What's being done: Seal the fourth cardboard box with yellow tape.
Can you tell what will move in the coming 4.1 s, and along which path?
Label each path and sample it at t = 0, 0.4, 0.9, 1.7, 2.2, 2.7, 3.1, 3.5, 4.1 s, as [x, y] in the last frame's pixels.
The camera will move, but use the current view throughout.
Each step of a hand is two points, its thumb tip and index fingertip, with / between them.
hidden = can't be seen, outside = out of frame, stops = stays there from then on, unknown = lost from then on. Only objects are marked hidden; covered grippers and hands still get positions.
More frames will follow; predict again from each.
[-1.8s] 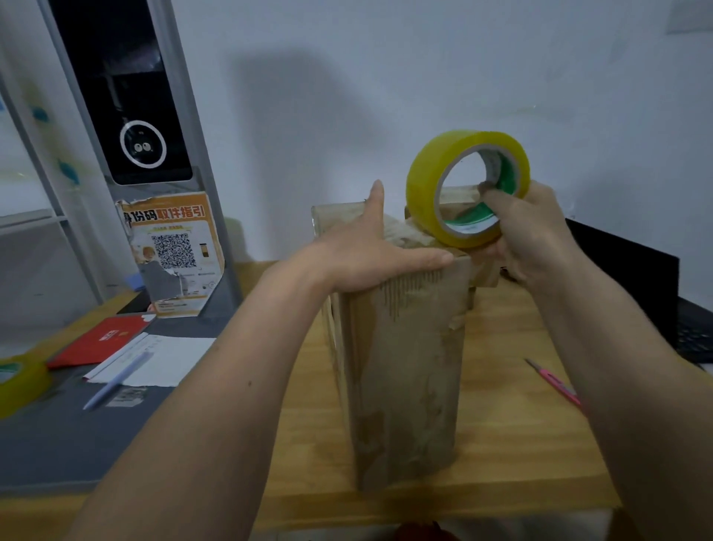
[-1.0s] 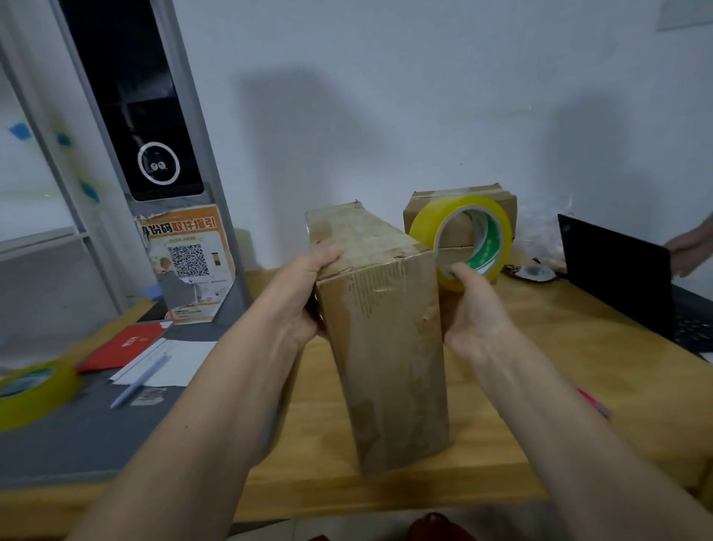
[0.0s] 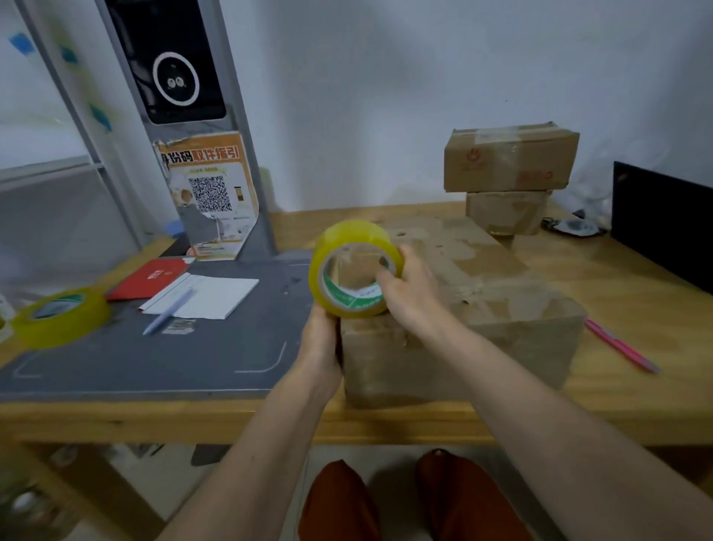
large flat cardboard box: [457, 312] [461, 312] [462, 314] [463, 316] [466, 316] [462, 314] [465, 308] [463, 305] [399, 297]
yellow tape roll: [355, 269] [361, 275] [429, 271] [481, 268] [518, 264] [519, 266] [568, 259] [571, 259] [506, 260]
left hand: [332, 284]/[366, 290] [391, 320]/[373, 283] [395, 324]/[356, 280] [451, 334]/[389, 259] [480, 331]/[415, 253] [512, 332]/[449, 254] [520, 330]/[448, 260] [524, 349]/[470, 259] [495, 334]/[445, 263]
right hand: [378, 263]/[377, 256] [383, 265]/[383, 263] [449, 262]/[446, 263] [497, 264]/[496, 256] [532, 252]/[523, 242] [523, 269]/[529, 267] [588, 244]/[576, 232] [563, 268]/[571, 271] [519, 258]/[514, 254]

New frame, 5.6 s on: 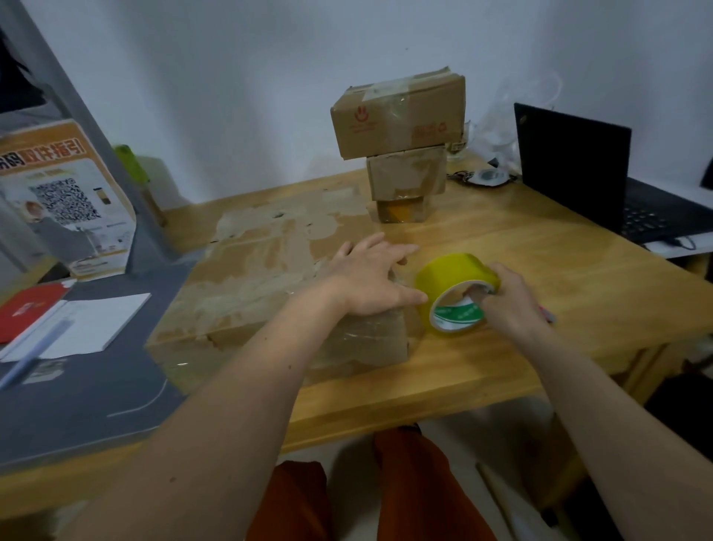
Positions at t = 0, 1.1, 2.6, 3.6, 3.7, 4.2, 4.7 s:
yellow tape roll: [456, 292] [454, 299] [439, 307] [444, 296] [444, 295] [449, 296] [442, 298]
pink utility knife: [547, 315] [496, 282] [476, 284] [478, 305] [484, 302] [529, 269] [540, 317]
left hand: [428, 291]/[421, 243] [427, 315]/[428, 269] [455, 271]/[448, 280] [461, 267]/[451, 271] [461, 268]/[451, 272] [444, 255]/[447, 256] [395, 252]/[374, 225]
right hand: [470, 286]/[469, 281] [506, 292]/[508, 278] [456, 281]/[440, 257] [453, 298]/[441, 296] [456, 291]/[445, 279] [541, 254]/[535, 266] [480, 295]/[479, 255]

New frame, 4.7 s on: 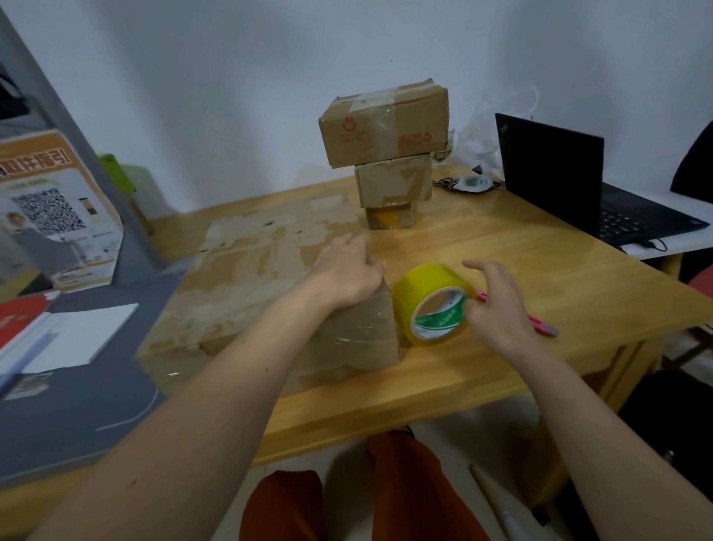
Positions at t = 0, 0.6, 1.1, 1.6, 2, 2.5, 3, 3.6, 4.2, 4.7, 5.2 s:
large flat cardboard box: [273, 292] [273, 292] [274, 300] [276, 302] [277, 301] [279, 300] [269, 297] [270, 298] [224, 274] [201, 275] [196, 254]
yellow tape roll: [431, 302] [445, 295] [449, 295] stops
left hand: [385, 259]/[364, 232] [381, 290]/[383, 241] [382, 295]/[397, 240] [383, 266]/[366, 235] [297, 287]/[258, 268] [210, 302]/[185, 325] [318, 290]/[318, 263] [341, 326]/[316, 270] [166, 276]/[178, 305] [140, 293]/[158, 311] [132, 314]/[163, 316]
right hand: [468, 299]/[465, 260] [467, 281]/[457, 264] [469, 281]/[464, 265] [473, 306]/[481, 262] [351, 269]/[371, 237] [357, 274]/[360, 255] [352, 272]/[361, 251] [355, 270]/[362, 250] [220, 245]/[252, 183] [179, 214]/[212, 182] [139, 189]/[145, 143]

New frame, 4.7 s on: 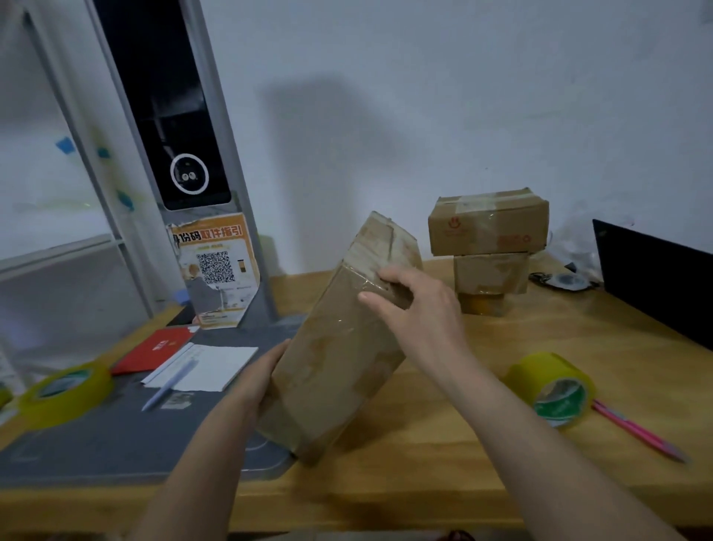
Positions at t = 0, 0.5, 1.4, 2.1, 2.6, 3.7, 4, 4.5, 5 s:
large flat cardboard box: [340, 335] [341, 318] [309, 262] [350, 284] [312, 282] [315, 347] [321, 342] [341, 353] [342, 367]
left hand: [292, 342]/[303, 358] [282, 357]/[300, 363] [231, 298]/[255, 313] [238, 229]/[240, 227] [391, 212]/[368, 177] [431, 355]/[408, 278] [436, 367]/[424, 274] [446, 379]/[432, 275] [373, 409]/[382, 337]
right hand: [358, 291]/[375, 270] [349, 276]/[356, 247] [393, 314]/[408, 262] [439, 267]/[472, 240] [459, 307]/[421, 310] [467, 289]/[465, 274] [473, 317]/[466, 301] [479, 332]/[488, 303] [477, 349]/[475, 332]

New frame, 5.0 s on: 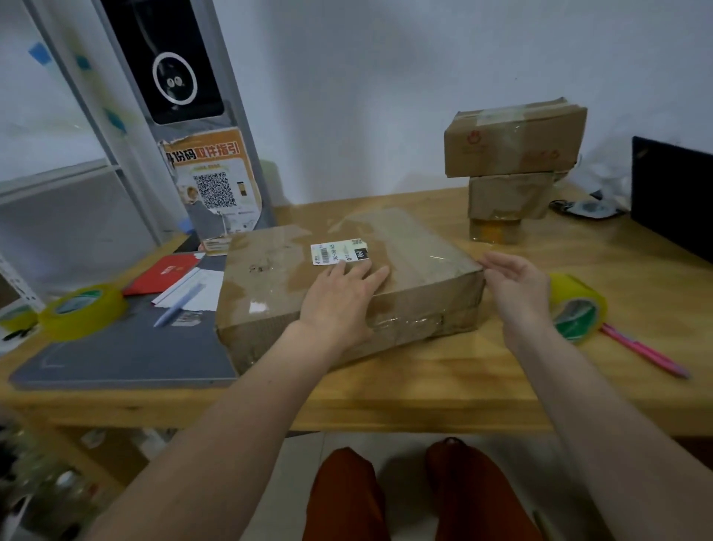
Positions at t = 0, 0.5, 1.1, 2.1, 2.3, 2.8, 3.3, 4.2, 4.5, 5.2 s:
large flat cardboard box: [345, 284] [358, 282] [334, 272] stops
yellow tape roll: [574, 308] [574, 308] [574, 308] [548, 291] [531, 292] [480, 308] [459, 334] [453, 345] [465, 339] [469, 341]
left hand: [377, 326]/[388, 257] [430, 318]/[413, 257] [455, 296]/[426, 250] [466, 274]/[450, 242] [488, 261]/[458, 259] [470, 285]/[441, 281] [490, 308]/[450, 313] [426, 294]/[427, 292] [468, 324]/[451, 297] [468, 326]/[449, 297]
right hand: [488, 270]/[488, 253] [519, 279]/[514, 255] [454, 291]/[455, 293] [564, 299]/[552, 257] [538, 303]/[532, 258] [502, 327]/[495, 282] [460, 345]/[470, 312] [459, 329]/[445, 333] [472, 316]/[460, 322] [476, 323]/[462, 325]

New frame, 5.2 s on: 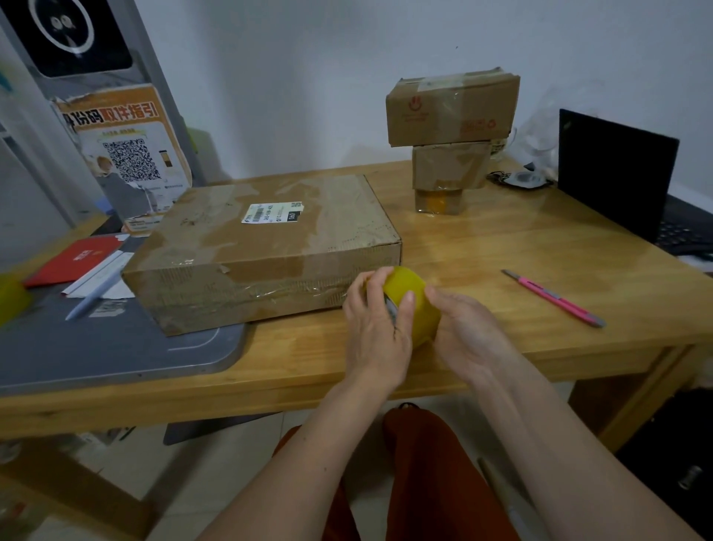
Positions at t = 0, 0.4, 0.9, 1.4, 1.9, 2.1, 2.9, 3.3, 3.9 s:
yellow tape roll: [408, 306] [406, 305] [408, 305] [405, 305] [408, 305] [407, 305] [404, 306] [407, 305] [394, 312]
left hand: [410, 292]/[392, 266] [412, 293]/[390, 266] [412, 294]/[390, 266] [410, 293]/[388, 266] [414, 295]/[391, 267] [412, 295]/[390, 267] [408, 296]/[384, 268] [412, 294]/[388, 267] [389, 290]/[391, 271]
right hand: [419, 290]/[406, 293] [420, 297]/[419, 297] [419, 293]/[414, 295] [420, 294]/[412, 296] [427, 299]/[416, 298] [423, 294]/[414, 296] [416, 292]/[407, 297] [425, 302]/[419, 300] [399, 310]/[393, 286]

